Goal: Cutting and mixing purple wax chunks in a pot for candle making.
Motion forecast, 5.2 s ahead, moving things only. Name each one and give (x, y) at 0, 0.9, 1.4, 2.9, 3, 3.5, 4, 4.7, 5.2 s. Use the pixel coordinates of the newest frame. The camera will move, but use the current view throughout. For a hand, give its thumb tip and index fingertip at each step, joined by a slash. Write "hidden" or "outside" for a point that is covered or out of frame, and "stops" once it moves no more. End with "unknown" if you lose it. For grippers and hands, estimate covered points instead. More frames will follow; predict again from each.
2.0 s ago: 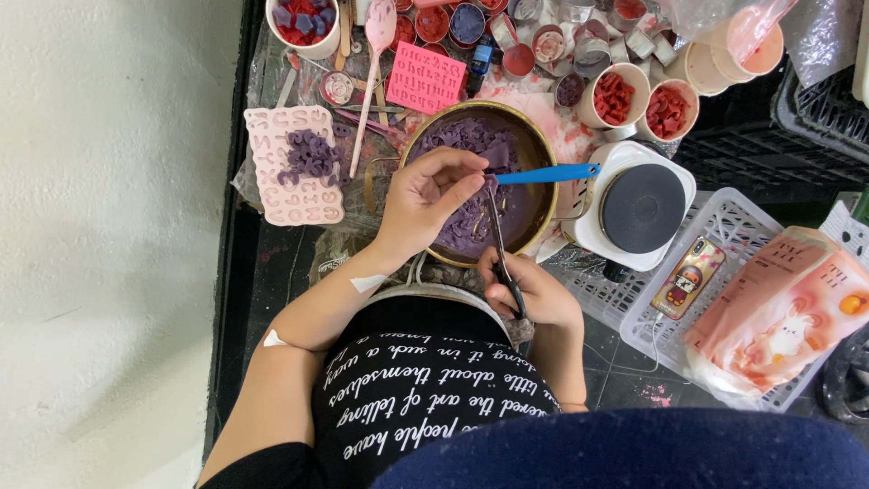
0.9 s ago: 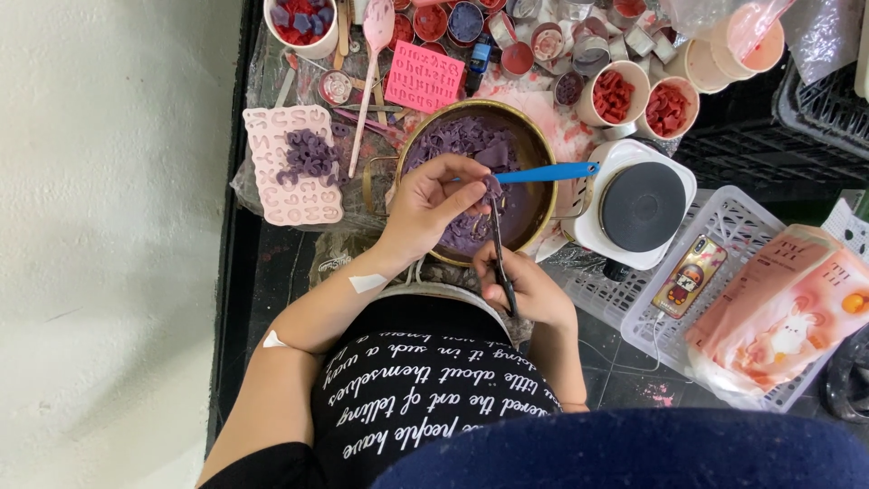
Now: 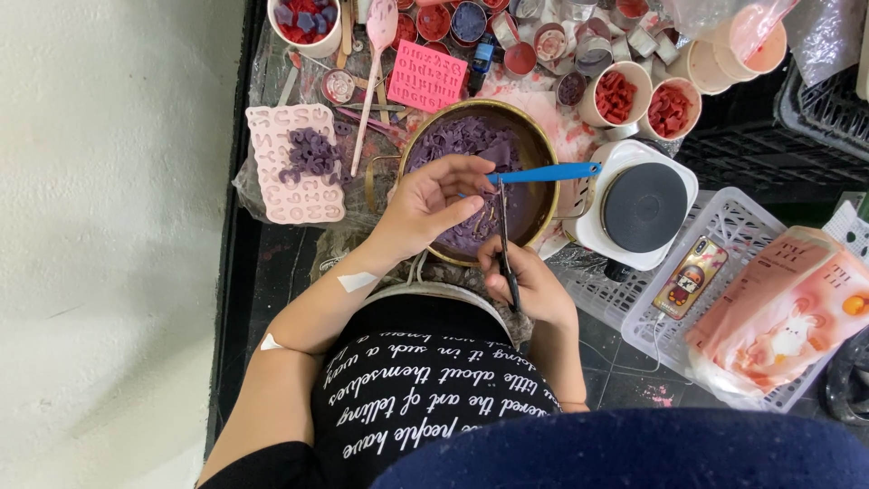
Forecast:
black-handled scissors: (505, 254) (502, 251) (503, 253) (497, 250) (496, 250) (494, 250) (496, 249) (488, 201) (478, 175)
handful of purple wax letters: (312, 155) (312, 155) (312, 155) (317, 153) (314, 152) (324, 163) (316, 168) (257, 157) (253, 174)
left hand: (475, 205)/(487, 170) (466, 189)/(470, 170) (472, 198)/(480, 182) (356, 173)/(329, 121) (351, 170)/(333, 130) (344, 153)/(339, 135) (352, 152)/(333, 162) (219, 103)/(241, 146) (219, 114)/(232, 164)
right hand: (486, 279)/(488, 270) (491, 288)/(489, 279) (489, 287)/(494, 278) (496, 281)/(481, 269) (496, 279)/(482, 269) (492, 278)/(480, 268) (491, 276)/(480, 266) (486, 242)/(497, 187) (491, 212)/(510, 157)

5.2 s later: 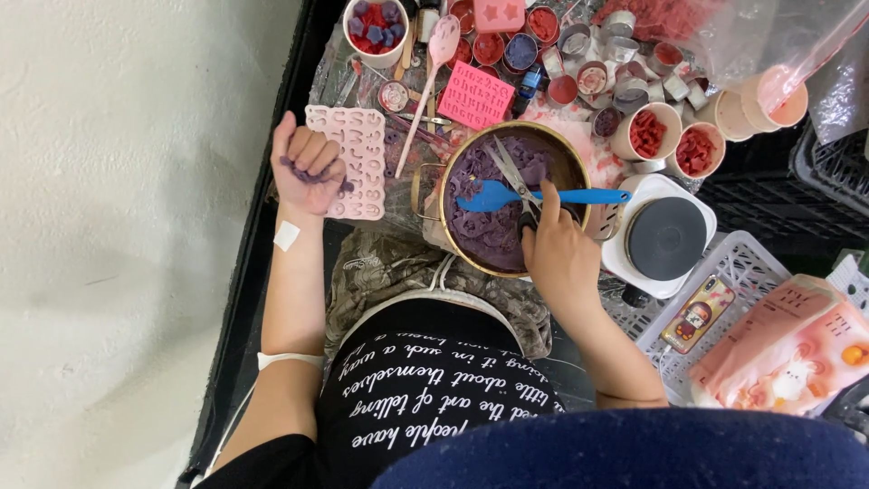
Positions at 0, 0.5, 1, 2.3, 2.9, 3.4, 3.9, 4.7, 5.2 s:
black-handled scissors: (524, 194) (507, 182) (508, 208) stops
handful of purple wax letters: (307, 171) (284, 173) (303, 161) (305, 150) (305, 155) (299, 156) (458, 155) (497, 159) (495, 152)
left hand: (281, 113)/(285, 160) (259, 113)/(266, 164) (269, 108)/(282, 153) (264, 102)/(282, 142) (269, 107)/(284, 150) (264, 104)/(278, 148) (449, 100)/(447, 149) (537, 154)/(526, 140) (526, 165)/(543, 124)
right hand: (526, 232)/(551, 182) (507, 209)/(517, 184) (392, 155)/(380, 120) (375, 153)/(380, 139) (398, 160)/(396, 161) (392, 168)/(390, 154) (495, 117)/(471, 129) (504, 111)/(496, 112) (506, 111)/(503, 131)

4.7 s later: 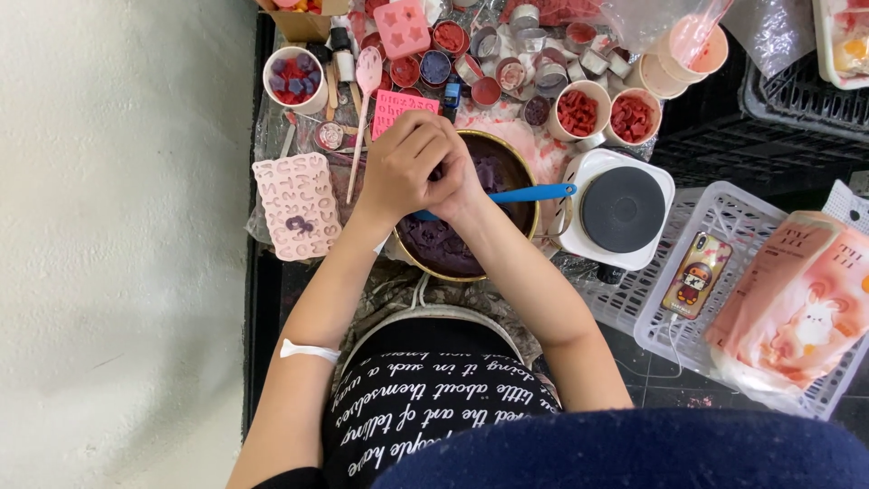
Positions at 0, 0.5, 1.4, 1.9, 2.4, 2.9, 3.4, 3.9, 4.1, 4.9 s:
handful of purple wax letters: (436, 170) (431, 164) (632, 94) (630, 83) (577, 111) stops
small cluster of purple wax letters: (299, 225) (299, 225) (299, 225) (297, 230) (302, 210) (400, 168) (445, 177) (531, 113) hidden hidden
left hand: (460, 158)/(444, 148) (438, 173)/(452, 130) (307, 223)/(290, 199) (316, 232)/(303, 217) (316, 212)/(301, 202) (406, 184)/(412, 172) (440, 190)/(451, 178) (529, 128)/(538, 112) (514, 136)/(514, 125) (517, 99)/(515, 98)
right hand: (435, 122)/(425, 125) (437, 122)/(439, 141) (686, 50)/(658, 74) (687, 48)/(654, 67) (673, 52)/(644, 56) (511, 136)/(521, 118) (537, 126)/(529, 114) (548, 136)/(546, 122) (564, 133)/(563, 118) (560, 172)/(557, 153)

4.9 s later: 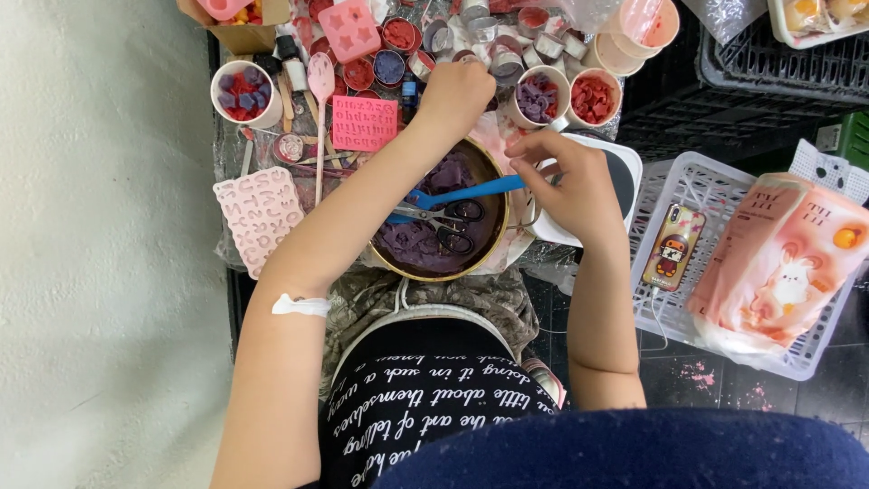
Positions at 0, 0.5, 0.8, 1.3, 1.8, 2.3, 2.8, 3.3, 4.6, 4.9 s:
black-handled scissors: (432, 217) (432, 217) (432, 217) (432, 217) (432, 217) (432, 217) (403, 232) (354, 210) (376, 192) (376, 192)
brass pot of purple wax: (436, 205) (436, 205) (436, 205) (436, 205) (436, 205) (436, 205) (436, 205) (436, 205) (432, 204) (455, 189)
left hand: (475, 91)/(473, 91) (453, 161)/(446, 153) (403, 188)/(396, 170) (371, 207)/(364, 189) (325, 211)/(329, 197) (376, 227)/(367, 206) (349, 242)/(336, 223) (387, 230)/(375, 191) (344, 219)/(349, 196) (351, 198)/(366, 177)
right hand: (519, 164)/(513, 145) (491, 108)/(494, 100) (476, 112)/(475, 111) (490, 97)/(489, 97) (474, 114)/(475, 109) (445, 210)/(437, 193) (427, 249)/(420, 221) (387, 252)/(385, 218) (593, 264)/(579, 270) (607, 265)/(600, 268)

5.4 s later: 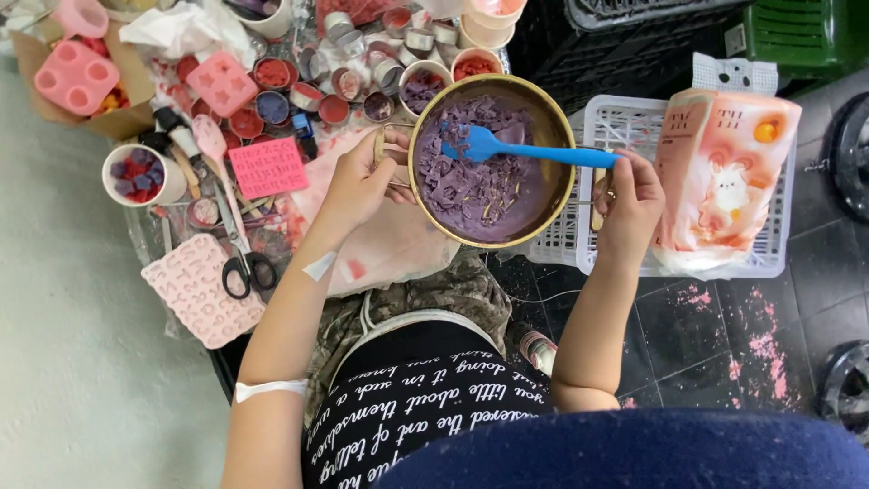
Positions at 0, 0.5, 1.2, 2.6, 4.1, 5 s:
brass pot of purple wax: (492, 160) (474, 156) (473, 151) (469, 151) (474, 143) (475, 139)
blue silicone spatula: (535, 152) (521, 156) (549, 150) (581, 145) (589, 136) (585, 134)
left hand: (391, 160)/(406, 145) (387, 118)/(376, 72) (399, 190)/(372, 135) (398, 201)/(366, 160) (404, 203)/(369, 156) (405, 198)/(370, 154)
right hand: (624, 161)/(620, 154) (608, 180)/(598, 184) (601, 136)/(579, 146) (646, 144)/(609, 154) (659, 138)/(615, 150) (641, 142)/(610, 148)

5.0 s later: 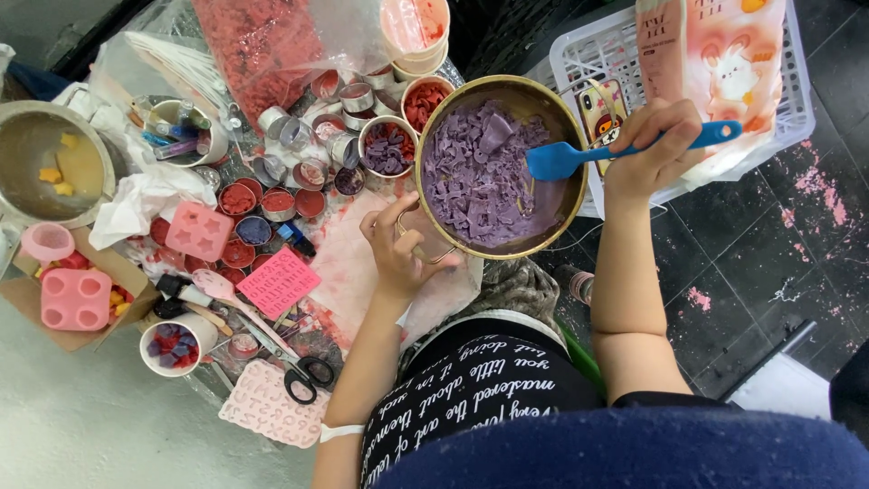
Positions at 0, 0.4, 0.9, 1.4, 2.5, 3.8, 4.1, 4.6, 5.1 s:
brass pot of purple wax: (501, 167) (501, 167) (499, 163) (488, 156) (482, 144) (500, 164) (506, 167) stops
blue silicone spatula: (629, 148) (624, 159) (618, 147) (600, 170) (600, 150) (572, 173) (601, 202) (585, 245) (631, 170)
left hand: (464, 261)/(417, 236) (463, 262)/(415, 235) (462, 256)/(416, 226) (452, 241)/(409, 220) (444, 231)/(401, 206) (449, 250)/(409, 202) (453, 253)/(412, 205) (439, 239)/(412, 209) (437, 234)/(418, 212)
right hand: (691, 132)/(651, 136) (687, 137)/(643, 143) (679, 118)/(636, 133) (665, 155)/(627, 161) (642, 124)/(601, 141) (580, 187)/(579, 172) (616, 187)/(603, 205) (645, 264)/(600, 244) (700, 146)/(651, 162)

